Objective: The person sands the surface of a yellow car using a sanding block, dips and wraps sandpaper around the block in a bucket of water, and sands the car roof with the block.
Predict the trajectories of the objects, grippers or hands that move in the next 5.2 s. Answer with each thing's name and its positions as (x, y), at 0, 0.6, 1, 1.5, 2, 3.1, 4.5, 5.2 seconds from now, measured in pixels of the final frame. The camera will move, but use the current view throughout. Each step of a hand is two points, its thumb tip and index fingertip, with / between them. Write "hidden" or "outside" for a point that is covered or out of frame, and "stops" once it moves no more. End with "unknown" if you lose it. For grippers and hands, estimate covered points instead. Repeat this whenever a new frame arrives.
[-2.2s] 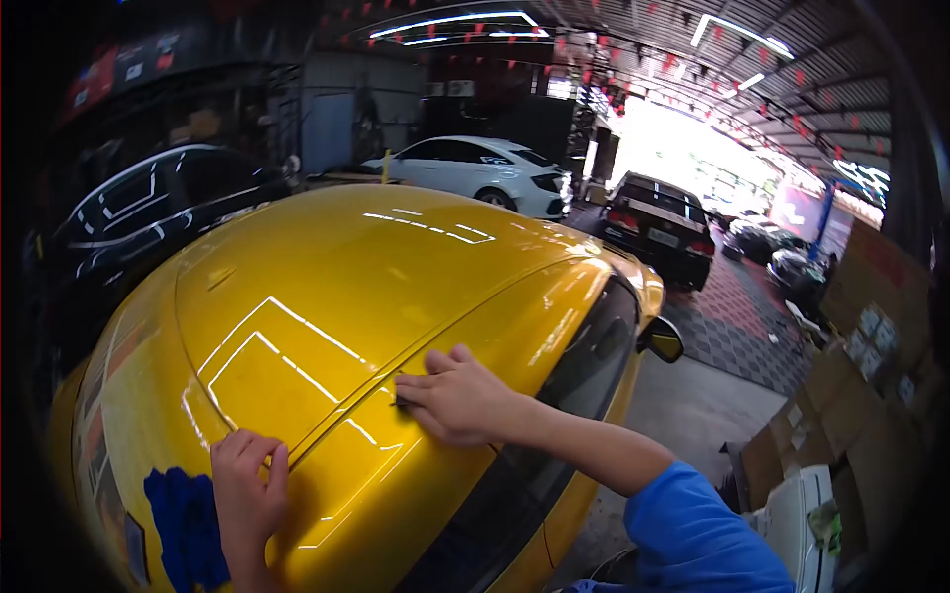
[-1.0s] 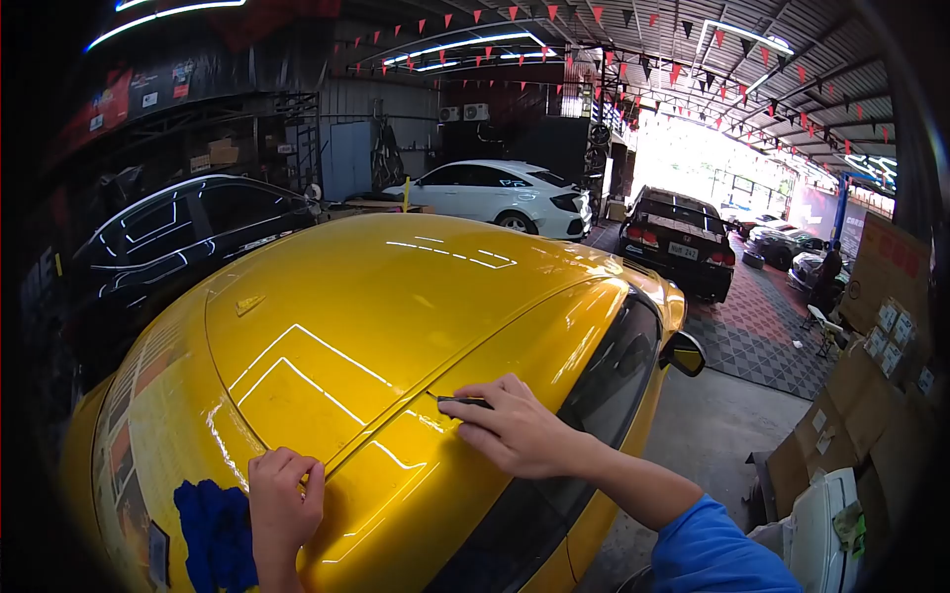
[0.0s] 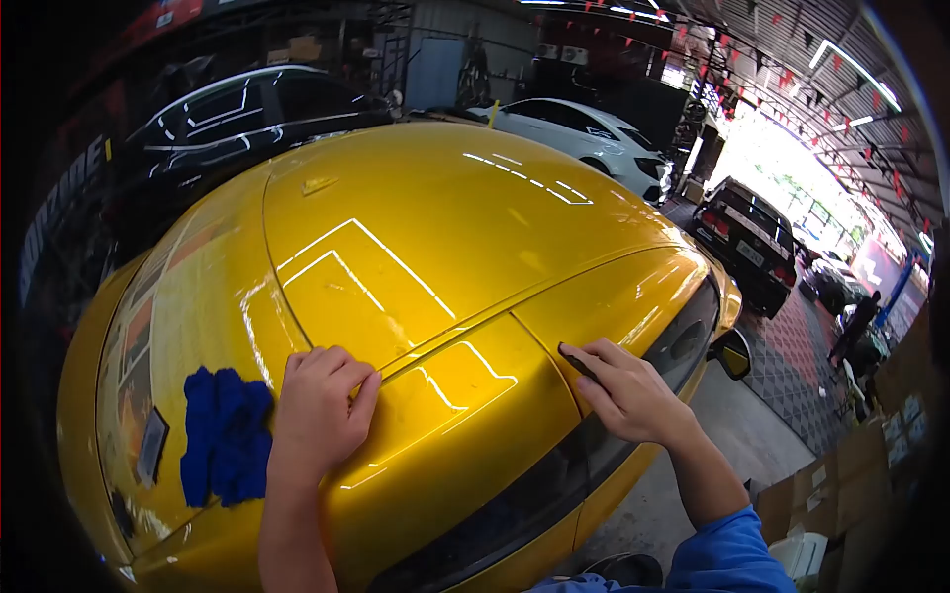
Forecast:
black sandpaper-wrapped sanding block: (582, 366) (549, 355) (540, 350) (519, 329) (506, 333) (546, 362) (668, 511) (715, 537)
left hand: (372, 380)/(365, 382) (367, 382)/(361, 386) (370, 388)/(364, 389) (369, 387)/(363, 390) (370, 386)/(365, 392) (330, 353)/(326, 359) (358, 364)/(353, 367) unknown
right hand: (583, 383)/(571, 353) (558, 379)/(541, 351) (551, 374)/(534, 345) (528, 349)/(513, 321) (516, 351)/(499, 324) (554, 383)/(535, 353) (684, 498)/(659, 491) (711, 538)/(714, 531)

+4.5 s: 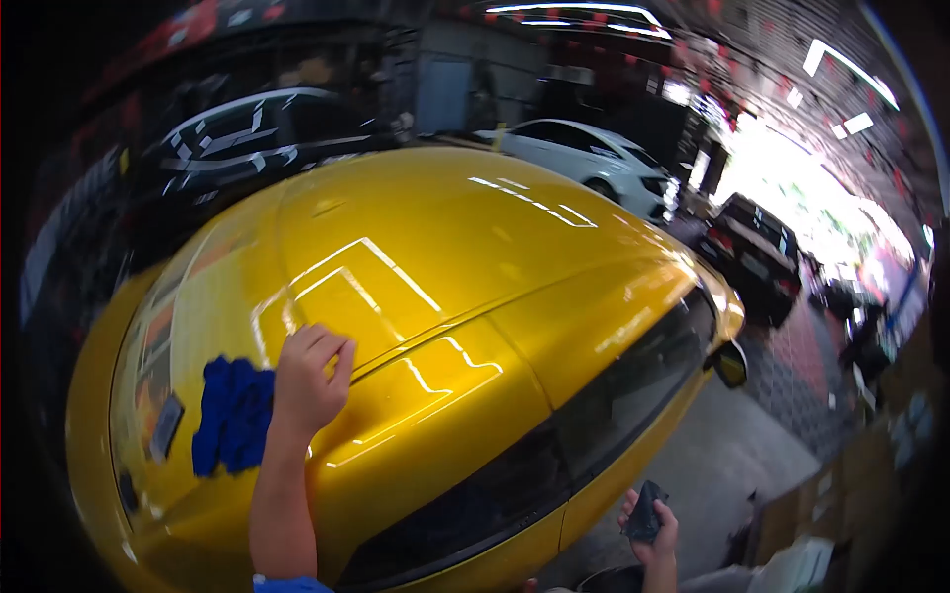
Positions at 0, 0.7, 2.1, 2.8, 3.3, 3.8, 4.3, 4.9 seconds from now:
black sandpaper-wrapped sanding block: (646, 511) (701, 541) outside (695, 589) (749, 563) (752, 560) (763, 566) (764, 573)
left hand: (348, 348)/(344, 351) outside outside outside (733, 565)/(728, 571) (748, 558)/(745, 562) (751, 563)/(746, 561) (755, 572)/(751, 567)
right hand: (662, 499)/(638, 492) (696, 542)/(699, 536) outside (700, 591)/(690, 583) (746, 568)/(760, 546) (753, 567)/(766, 543) (763, 564)/(751, 565) (766, 573)/(753, 578)

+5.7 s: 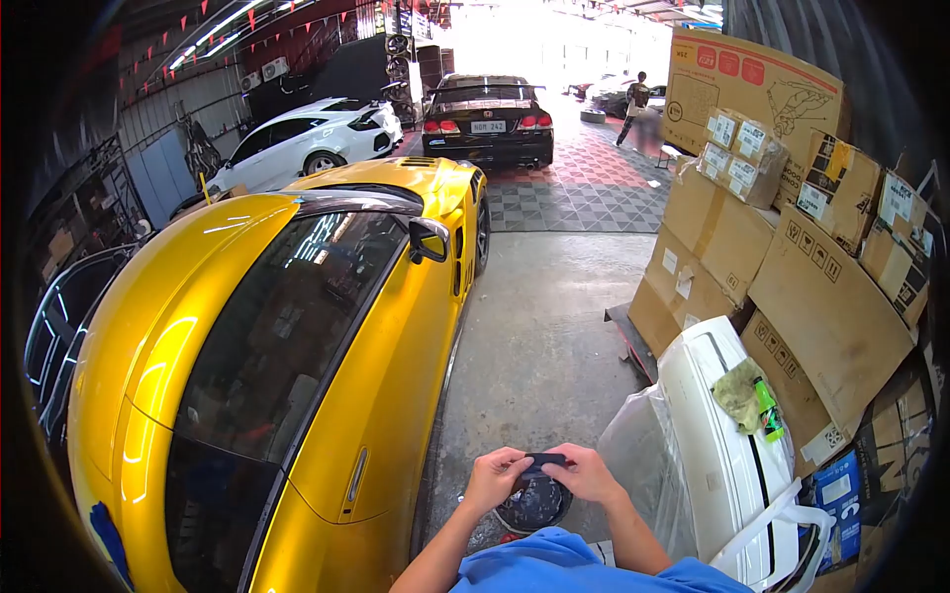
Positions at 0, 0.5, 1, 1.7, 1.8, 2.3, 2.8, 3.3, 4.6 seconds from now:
black sandpaper-wrapped sanding block: (543, 461) (545, 468) (536, 471) (539, 474) (539, 475) (536, 484) (535, 486) (546, 492) (534, 489)
left hand: (529, 462)/(527, 460) (533, 469)/(533, 459) (524, 468)/(528, 461) (524, 474)/(536, 461) (525, 476)/(538, 463) (523, 483)/(530, 470) (527, 489)/(527, 476) (531, 500)/(542, 490) (453, 586)/(453, 589)
right hand: (545, 465)/(544, 458) (552, 464)/(553, 458) (544, 466)/(546, 459) (545, 469)/(543, 463) (546, 469)/(546, 464) (541, 469)/(536, 464) (541, 472)/(539, 468) (533, 502)/(525, 488) (529, 482)/(532, 492)

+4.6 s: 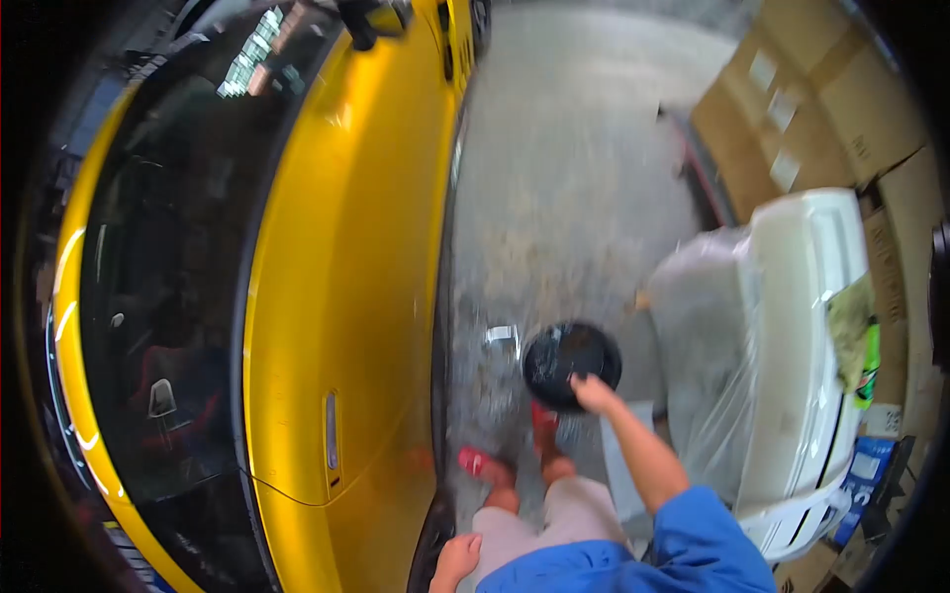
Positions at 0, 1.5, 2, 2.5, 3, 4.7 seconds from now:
black sandpaper-wrapped sanding block: (576, 380) hidden hidden hidden hidden (64, 419)
left hand: (479, 539)/(480, 536) (414, 503)/(421, 493) (171, 534)/(175, 517) (137, 506)/(141, 493) (154, 494)/(156, 483) (142, 482)/(149, 474)
right hand: (570, 372)/(573, 379) (572, 338)/(572, 343) (334, 355)/(362, 352) (320, 350)/(354, 349) (262, 255)/(321, 248) (68, 416)/(69, 428)

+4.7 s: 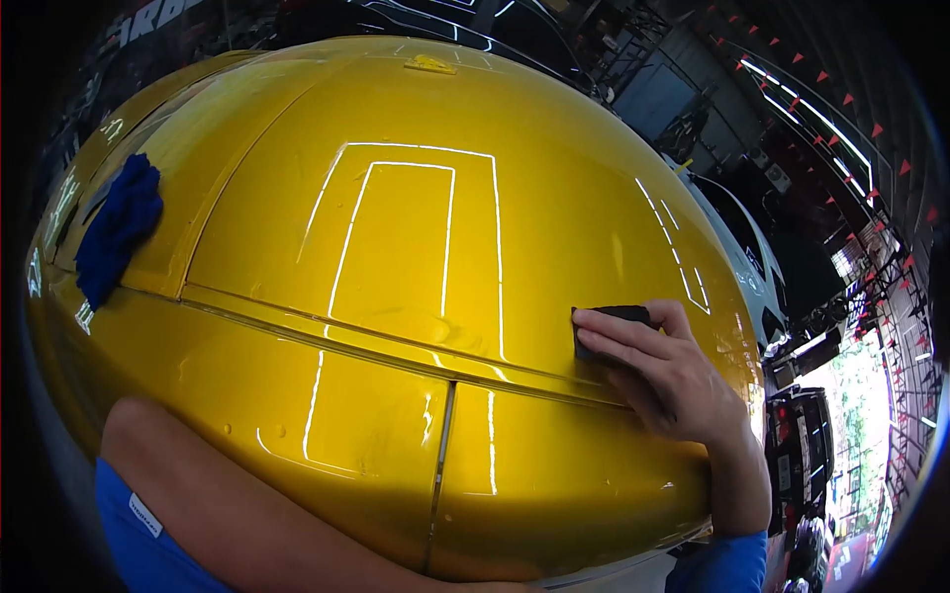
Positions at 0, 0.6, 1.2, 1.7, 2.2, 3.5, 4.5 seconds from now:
black sandpaper-wrapped sanding block: (612, 335) (620, 354) (608, 340) (609, 338) (609, 333) (604, 336) (609, 351)

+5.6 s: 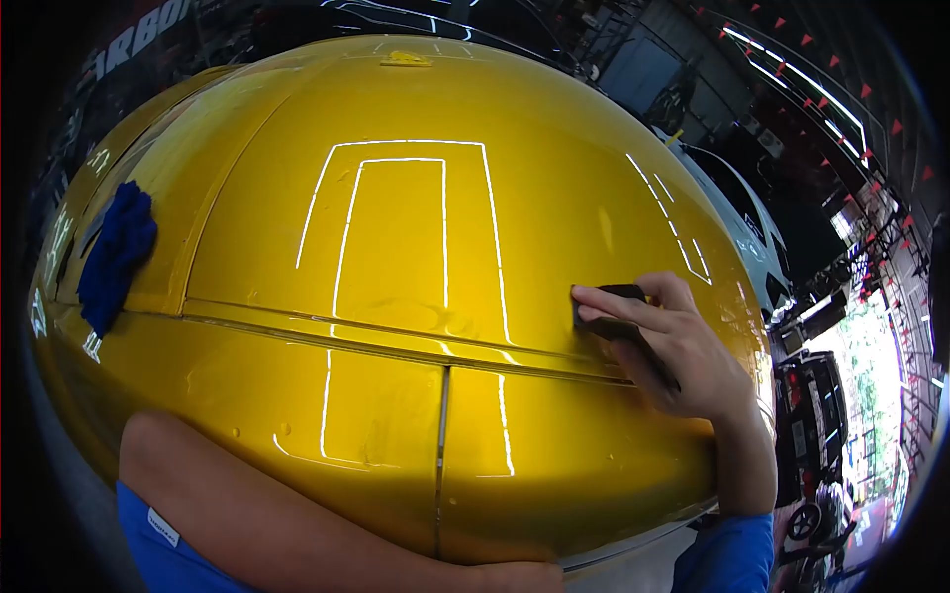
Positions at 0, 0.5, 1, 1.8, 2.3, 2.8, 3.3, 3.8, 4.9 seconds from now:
black sandpaper-wrapped sanding block: (610, 313) (601, 301) (598, 304) (610, 332) (606, 329) (599, 310) (608, 308) (597, 304) (608, 335)
right hand: (619, 360)/(598, 325) (609, 346)/(582, 310) (611, 350)/(587, 327) (617, 374)/(588, 339) (614, 369)/(585, 335) (612, 353)/(583, 323) (615, 351)/(592, 312) (608, 352)/(581, 312) (614, 383)/(584, 339)

